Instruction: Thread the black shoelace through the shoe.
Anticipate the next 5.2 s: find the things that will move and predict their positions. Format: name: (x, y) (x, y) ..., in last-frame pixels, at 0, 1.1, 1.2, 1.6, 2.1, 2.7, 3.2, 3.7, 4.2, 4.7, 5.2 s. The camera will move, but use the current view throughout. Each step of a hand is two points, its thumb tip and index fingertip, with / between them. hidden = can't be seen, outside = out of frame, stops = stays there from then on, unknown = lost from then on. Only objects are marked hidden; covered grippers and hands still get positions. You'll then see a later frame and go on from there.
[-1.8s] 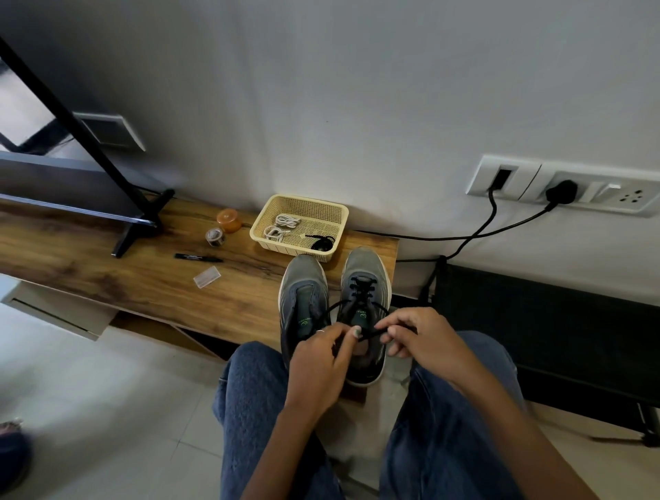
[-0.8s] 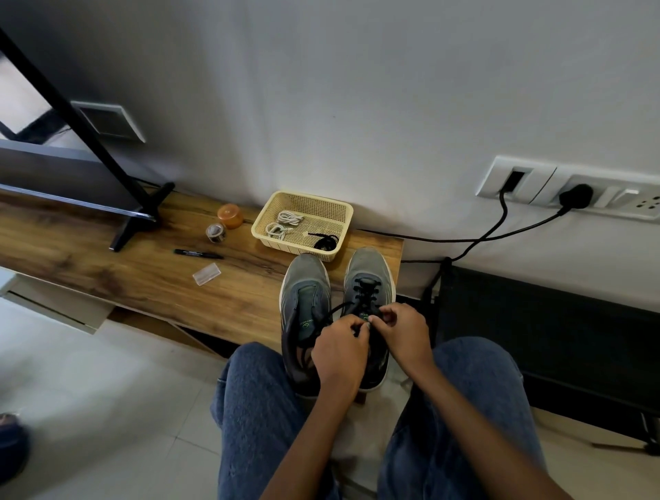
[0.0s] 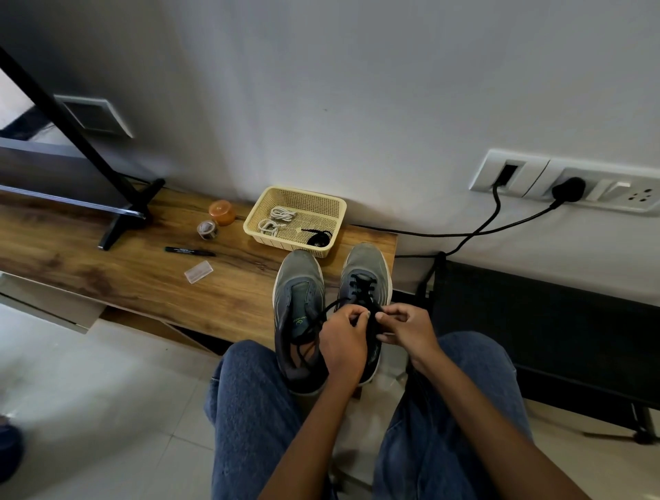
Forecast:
black shoelace: (357, 299) (359, 297) (359, 297) (358, 298) (360, 297) (361, 295) (362, 295) (365, 292) (367, 290) (374, 294) (409, 282)
left hand: (363, 309)/(365, 309) (361, 310)/(365, 311) (361, 310)/(364, 311) (361, 311)/(364, 310) (361, 307)/(366, 311) (366, 304)/(369, 308) (369, 304)/(369, 302) (360, 307)/(356, 302) (378, 325)/(361, 329) (371, 321)/(359, 334) (366, 322)/(356, 332)
right hand: (378, 315)/(377, 313) (375, 317)/(376, 311) (375, 317)/(377, 311) (377, 314)/(379, 312) (373, 316)/(373, 314) (383, 310)/(377, 309) (401, 301)/(393, 306) (416, 301)/(396, 305) (401, 286)/(395, 290) (438, 268)/(429, 270) (570, 206)/(564, 205)

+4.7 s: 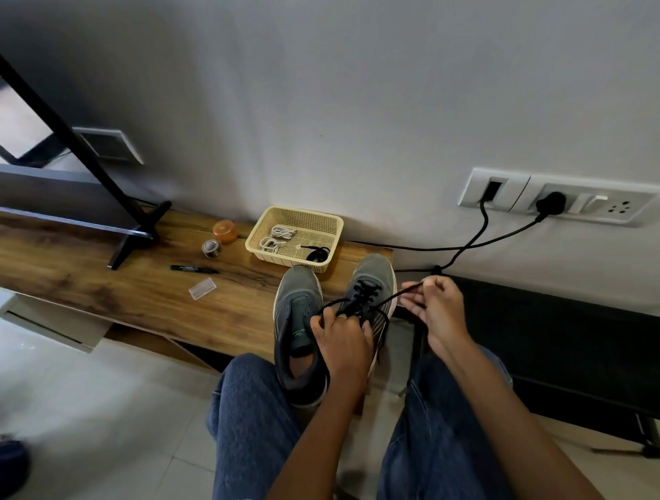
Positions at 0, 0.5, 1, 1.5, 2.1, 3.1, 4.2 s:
black shoelace: (369, 305) (400, 292) (372, 308) (368, 306) (366, 304) stops
left hand: (368, 333)/(356, 345) (363, 333)/(354, 343) (368, 325)/(343, 309) (361, 327)/(357, 298) (339, 301)/(340, 299) (345, 311)/(346, 294) (342, 313)/(348, 298)
right hand: (429, 279)/(420, 281) (543, 218)/(536, 217) (407, 295)/(403, 302) (380, 316)/(377, 302) (387, 315)/(389, 319) (372, 310)/(372, 313) (372, 313)/(374, 320)

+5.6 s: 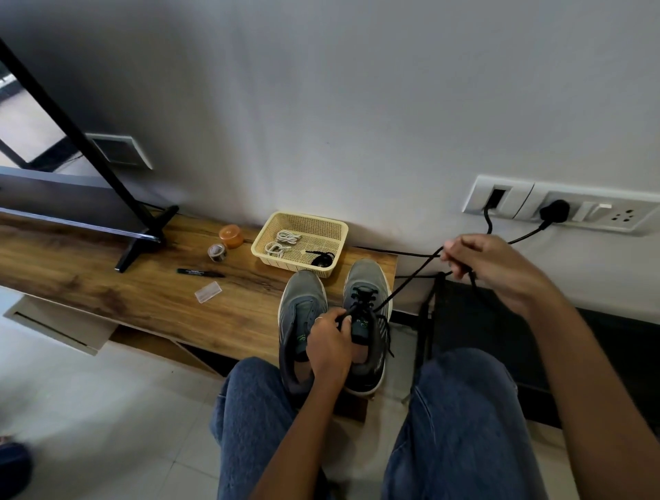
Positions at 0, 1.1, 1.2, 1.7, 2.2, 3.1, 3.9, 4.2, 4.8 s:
black shoelace: (384, 302) (372, 310) (367, 309) (360, 309) (361, 309) (359, 308) stops
left hand: (345, 315)/(342, 306) (347, 327)/(349, 319) (348, 327)/(348, 319) (340, 318)/(341, 313) (339, 318)/(341, 315) (335, 320)/(337, 316) (334, 318)/(341, 320) (333, 317)/(340, 320) (314, 315)/(324, 315)
right hand: (443, 241)/(437, 261) (383, 254)/(374, 250) (373, 277)/(369, 277) (359, 321)/(360, 319) (354, 319)/(357, 322) (353, 320)/(357, 326) (352, 322)/(359, 323) (355, 324)/(362, 310) (380, 331)/(378, 319)

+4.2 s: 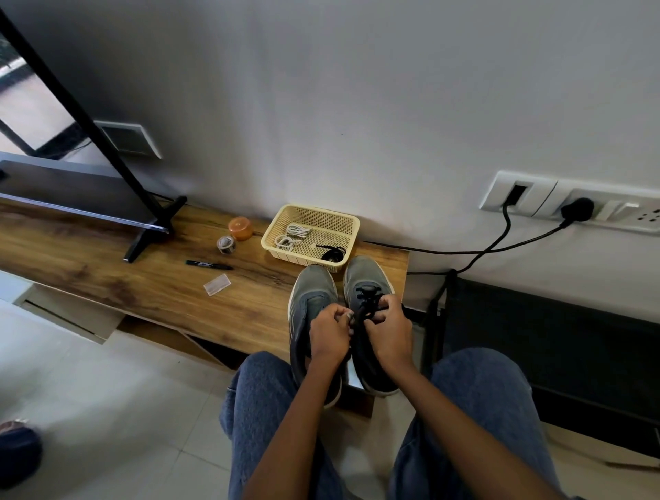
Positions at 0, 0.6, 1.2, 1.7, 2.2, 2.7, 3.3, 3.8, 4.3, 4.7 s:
black shoelace: (366, 304) (369, 306) (351, 311) (368, 307) (369, 308) (360, 311) (372, 302) (373, 306) (372, 306) (367, 302)
left hand: (346, 313)/(352, 316) (327, 311)/(337, 311) (259, 299)/(259, 291) (340, 301)/(343, 290) (334, 303)/(335, 303) (277, 301)/(279, 297) (377, 319)/(358, 301) (359, 333)/(357, 330) (356, 328)/(353, 310) (358, 326)/(358, 314)
right hand: (367, 321)/(375, 307) (393, 329)/(391, 317) (393, 331)/(392, 316) (392, 330)/(391, 318) (394, 329)/(395, 317) (394, 329)/(393, 317) (381, 315)/(390, 295) (398, 317)/(393, 312) (383, 322)/(386, 304) (364, 293)/(366, 302)

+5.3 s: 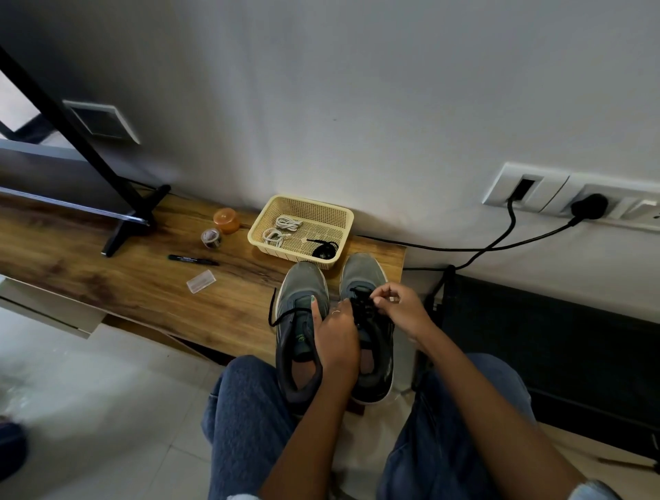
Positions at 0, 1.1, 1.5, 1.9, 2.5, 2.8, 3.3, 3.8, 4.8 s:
left hand: (350, 326)/(348, 318) (362, 301)/(359, 303) (366, 300)/(363, 302) (366, 306)/(363, 312) (359, 298)/(361, 306) (344, 299)/(352, 286) (350, 304)/(360, 279) (350, 303)/(362, 278) (348, 299)/(355, 301)
right hand: (376, 300)/(371, 300) (375, 335)/(379, 324) (378, 335)/(379, 323) (376, 342)/(378, 327) (374, 333)/(378, 325) (391, 297)/(383, 295) (378, 302)/(379, 302) (386, 306)/(384, 305) (374, 332)/(383, 334)

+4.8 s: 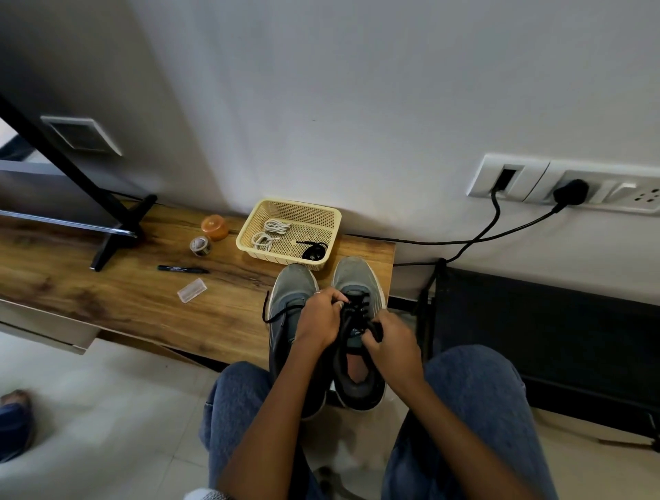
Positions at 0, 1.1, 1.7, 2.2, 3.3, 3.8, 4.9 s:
left hand: (339, 299)/(346, 300) (346, 330)/(332, 322) (342, 350)/(334, 333) (339, 348)/(333, 336) (345, 341)/(343, 324) (342, 341)/(343, 327) (341, 345)/(341, 336)
right hand: (366, 331)/(375, 332) (370, 334)/(375, 329) (373, 313)/(367, 310) (375, 310)/(372, 317) (347, 312)/(352, 311) (350, 315)/(354, 319) (352, 312)/(362, 322)

